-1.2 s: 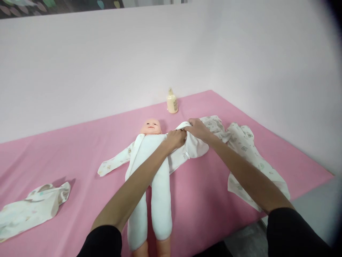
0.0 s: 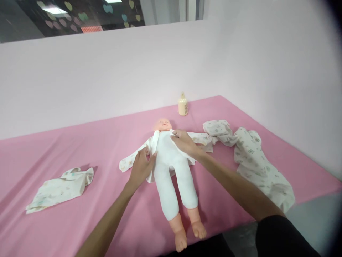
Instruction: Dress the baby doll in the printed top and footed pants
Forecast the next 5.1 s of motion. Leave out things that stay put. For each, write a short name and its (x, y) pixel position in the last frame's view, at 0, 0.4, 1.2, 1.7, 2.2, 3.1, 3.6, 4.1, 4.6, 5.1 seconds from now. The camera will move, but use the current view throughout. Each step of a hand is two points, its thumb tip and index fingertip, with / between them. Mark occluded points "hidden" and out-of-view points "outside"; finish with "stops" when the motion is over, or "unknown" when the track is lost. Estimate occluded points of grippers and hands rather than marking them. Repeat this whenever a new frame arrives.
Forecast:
left hand: (156, 153)/(150, 149) (154, 156)/(152, 158) (162, 145)/(158, 140) (156, 138)/(155, 138) (161, 133)/(160, 137) (165, 134)/(165, 133) (163, 132)/(164, 134) (160, 134)/(163, 134) stops
right hand: (174, 136)/(175, 139) (189, 163)/(188, 155) (171, 139)/(179, 138) (177, 134)/(179, 136) (176, 135)/(179, 136) (181, 137)/(182, 137) (182, 131)/(181, 133) (176, 116)/(179, 115) (170, 129)/(173, 130) (164, 126)/(167, 128)

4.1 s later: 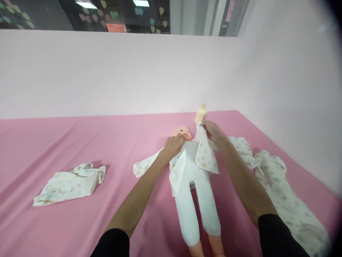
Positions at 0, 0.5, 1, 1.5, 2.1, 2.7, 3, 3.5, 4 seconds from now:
left hand: (179, 142)/(181, 141) (183, 140)/(183, 140) (181, 140)/(182, 140) (182, 139)/(185, 140) (183, 139)/(188, 139) (187, 141)/(185, 146) (187, 140)/(186, 144) (186, 139)/(187, 140) (187, 139)/(189, 140)
right hand: (200, 127)/(204, 127) (191, 139)/(195, 141) (187, 136)/(189, 138) (186, 138)/(189, 141) (187, 139)/(187, 140) (188, 141)/(187, 140) (188, 141)/(187, 140) (188, 139)/(186, 138) (194, 140)/(196, 143)

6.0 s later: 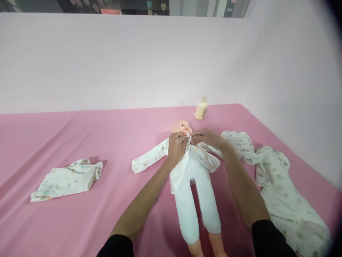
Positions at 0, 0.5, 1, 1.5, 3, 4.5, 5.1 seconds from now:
left hand: (187, 137)/(189, 140) (185, 138)/(188, 143) (184, 140)/(190, 140) (185, 135)/(186, 138) (190, 150)/(188, 149) (189, 143)/(189, 144) (184, 144)/(184, 149)
right hand: (192, 139)/(187, 139) (188, 137)/(190, 138) (186, 136)/(187, 136) (185, 137)/(185, 139) (192, 146)/(194, 148) (195, 141)/(199, 142) (195, 141)/(195, 142)

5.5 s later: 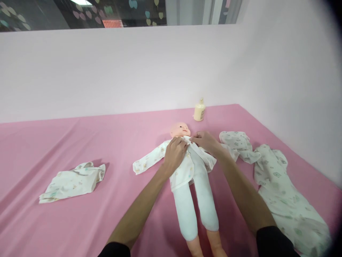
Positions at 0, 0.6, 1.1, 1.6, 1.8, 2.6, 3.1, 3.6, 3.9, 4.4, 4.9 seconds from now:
left hand: (186, 144)/(185, 149) (188, 147)/(188, 150) (186, 144)/(187, 149) (186, 143)/(186, 148) (186, 143)/(187, 148) (185, 143)/(186, 149) (186, 144)/(188, 147) (185, 141)/(187, 145) (184, 142)/(185, 147) (185, 139)/(187, 144) (183, 139)/(185, 141)
right hand: (191, 140)/(194, 143) (192, 141)/(194, 144) (189, 143)/(190, 141) (189, 140)/(188, 142) (190, 140)/(188, 142) (190, 143)/(187, 142) (189, 141)/(188, 143) (188, 144)/(186, 143) (189, 144)/(187, 144) (188, 141)/(186, 142) (187, 139)/(189, 145)

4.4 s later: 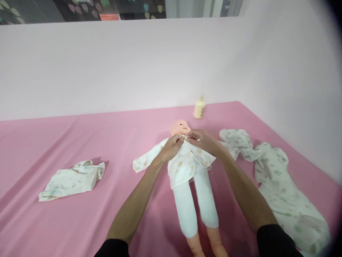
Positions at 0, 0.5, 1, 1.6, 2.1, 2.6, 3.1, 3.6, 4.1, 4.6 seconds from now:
left hand: (185, 137)/(186, 142) (183, 137)/(185, 139) (184, 137)/(182, 140) (183, 147)/(177, 153) (192, 153)/(184, 155) (192, 150)/(185, 156) (190, 149)/(182, 154) (191, 147)/(191, 153) (192, 149)/(195, 147) (192, 148)/(194, 146)
right hand: (187, 139)/(186, 140) (187, 136)/(189, 143) (187, 141)/(188, 147) (190, 154)/(183, 140) (194, 149)/(189, 130) (193, 149)/(188, 138) (194, 152)/(196, 149) (193, 146)/(198, 149) (195, 143)/(198, 146) (197, 143)/(200, 144)

